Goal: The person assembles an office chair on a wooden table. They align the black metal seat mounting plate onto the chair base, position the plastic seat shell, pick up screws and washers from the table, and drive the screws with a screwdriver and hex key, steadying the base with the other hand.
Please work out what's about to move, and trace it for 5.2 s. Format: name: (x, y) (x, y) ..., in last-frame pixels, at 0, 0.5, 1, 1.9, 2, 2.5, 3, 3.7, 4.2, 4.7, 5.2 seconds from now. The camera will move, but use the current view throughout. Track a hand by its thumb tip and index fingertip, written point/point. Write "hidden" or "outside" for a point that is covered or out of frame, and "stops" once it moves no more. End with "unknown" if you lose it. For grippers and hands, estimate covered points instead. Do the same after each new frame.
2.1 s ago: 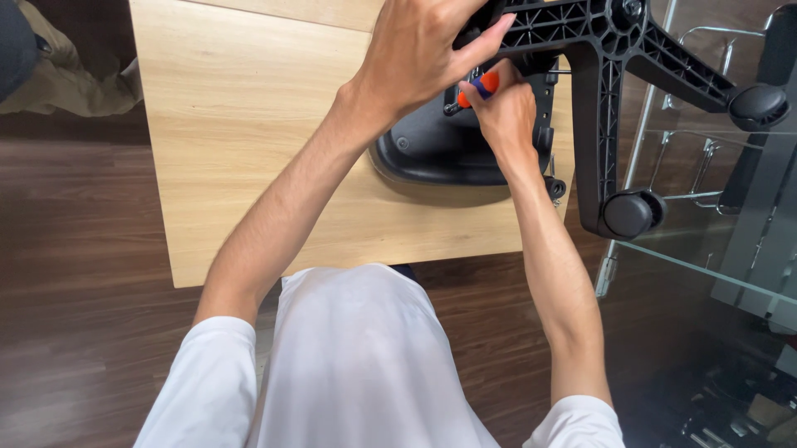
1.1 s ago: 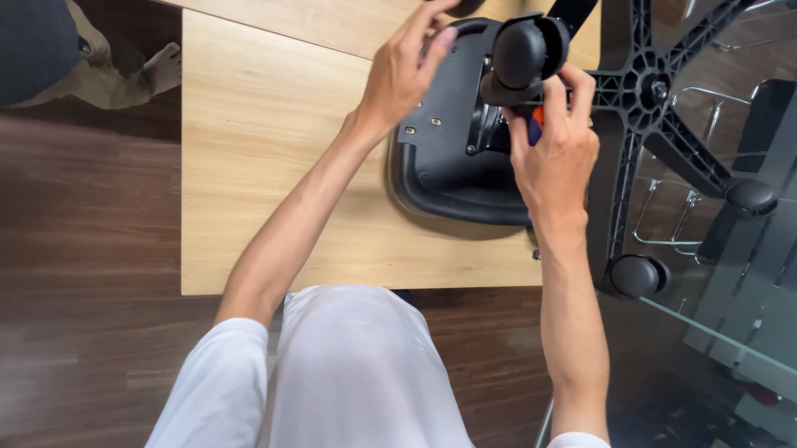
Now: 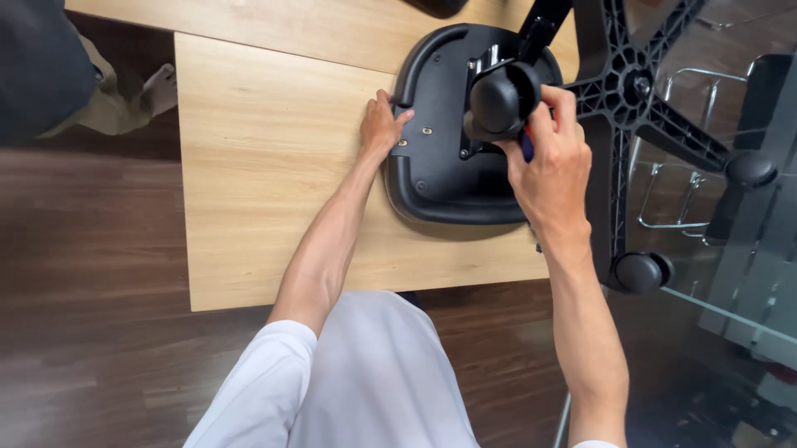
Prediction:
black office chair seat with five-leg wheeled base: (554, 109) (547, 143) (599, 116) (584, 105) (584, 105) (537, 88) (538, 107) (551, 109) (532, 105) (560, 110) (545, 114)
orange and blue screwdriver: (528, 146) (531, 204) (578, 176) (629, 212) (598, 208) (525, 220) (537, 228) hidden hidden hidden hidden
left hand: (412, 113)/(387, 98) (398, 147)/(375, 135) (407, 131)/(391, 123) (493, 143)/(484, 143) (442, 122)/(423, 112) (408, 102)/(388, 72) (403, 117)/(387, 89) (449, 74)/(440, 55) (361, 62)/(358, 53) (413, 1)/outside outside
right hand: (497, 135)/(520, 103) (494, 215)/(504, 179) (541, 196)/(551, 161) (613, 184)/(626, 170) (586, 179)/(598, 167) (525, 184)/(521, 190) (529, 191)/(531, 184) (531, 198)/(529, 193) (540, 196)/(530, 194) (547, 204)/(540, 198) (544, 203)/(536, 203)

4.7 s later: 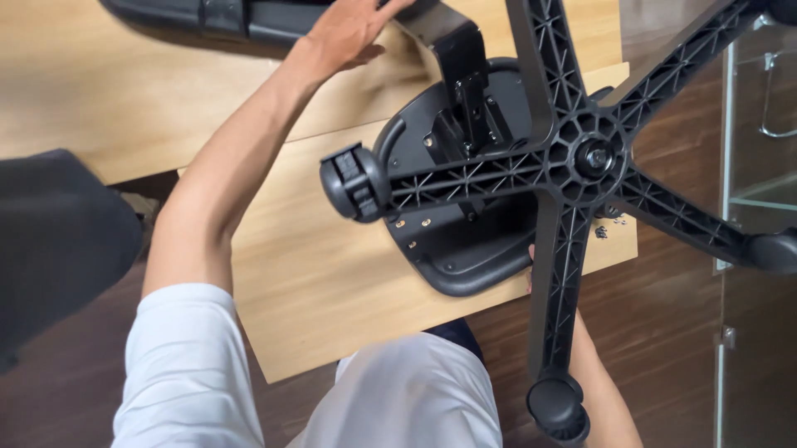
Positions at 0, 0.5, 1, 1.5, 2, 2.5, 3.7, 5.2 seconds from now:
black office chair seat with five-leg wheeled base: (536, 168) (523, 170) (522, 166) (538, 165) (544, 170) (569, 171) (605, 227) (583, 213)
orange and blue screwdriver: hidden hidden (628, 252) (571, 120) (590, 126) hidden hidden hidden
left hand: (378, 51)/outside (403, 21)/(436, 0) (396, 21)/outside (411, 19)/outside (448, 23)/(491, 9) (434, 46)/(499, 25) (422, 175)/(469, 129) (431, 217)/(422, 201)
right hand: (542, 260)/(536, 252) (542, 257)/(534, 255) (594, 229)/(613, 228) (514, 140)/(552, 109) (564, 129)/(605, 89) (563, 129)/(603, 116) (594, 196)/(642, 160) (587, 194)/(629, 156)

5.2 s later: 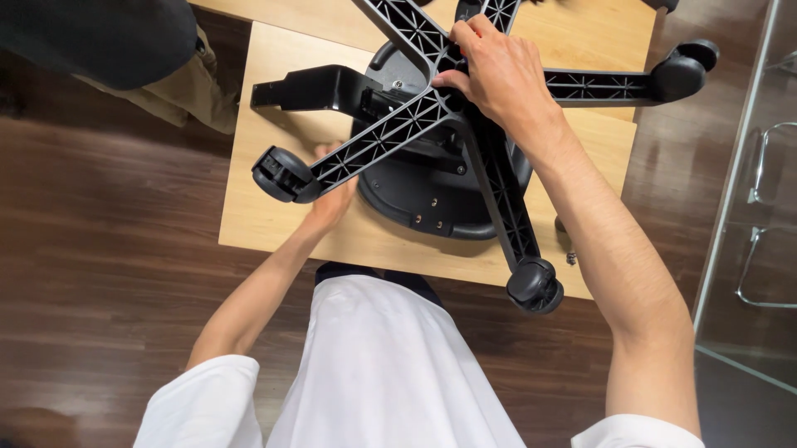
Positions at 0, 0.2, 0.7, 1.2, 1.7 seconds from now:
black office chair seat with five-leg wheeled base: (451, 118) (448, 116) (456, 115) (444, 100) (445, 124)
left hand: (356, 166)/(346, 148) (371, 191)/(348, 161) (386, 204)/(347, 178) (393, 191)/(355, 168) (379, 205)/(381, 187)
right hand: (433, 82)/(460, 43) (438, 82)/(454, 42) (454, 132)/(452, 71) (452, 117)/(437, 54) (394, 237)/(414, 217)

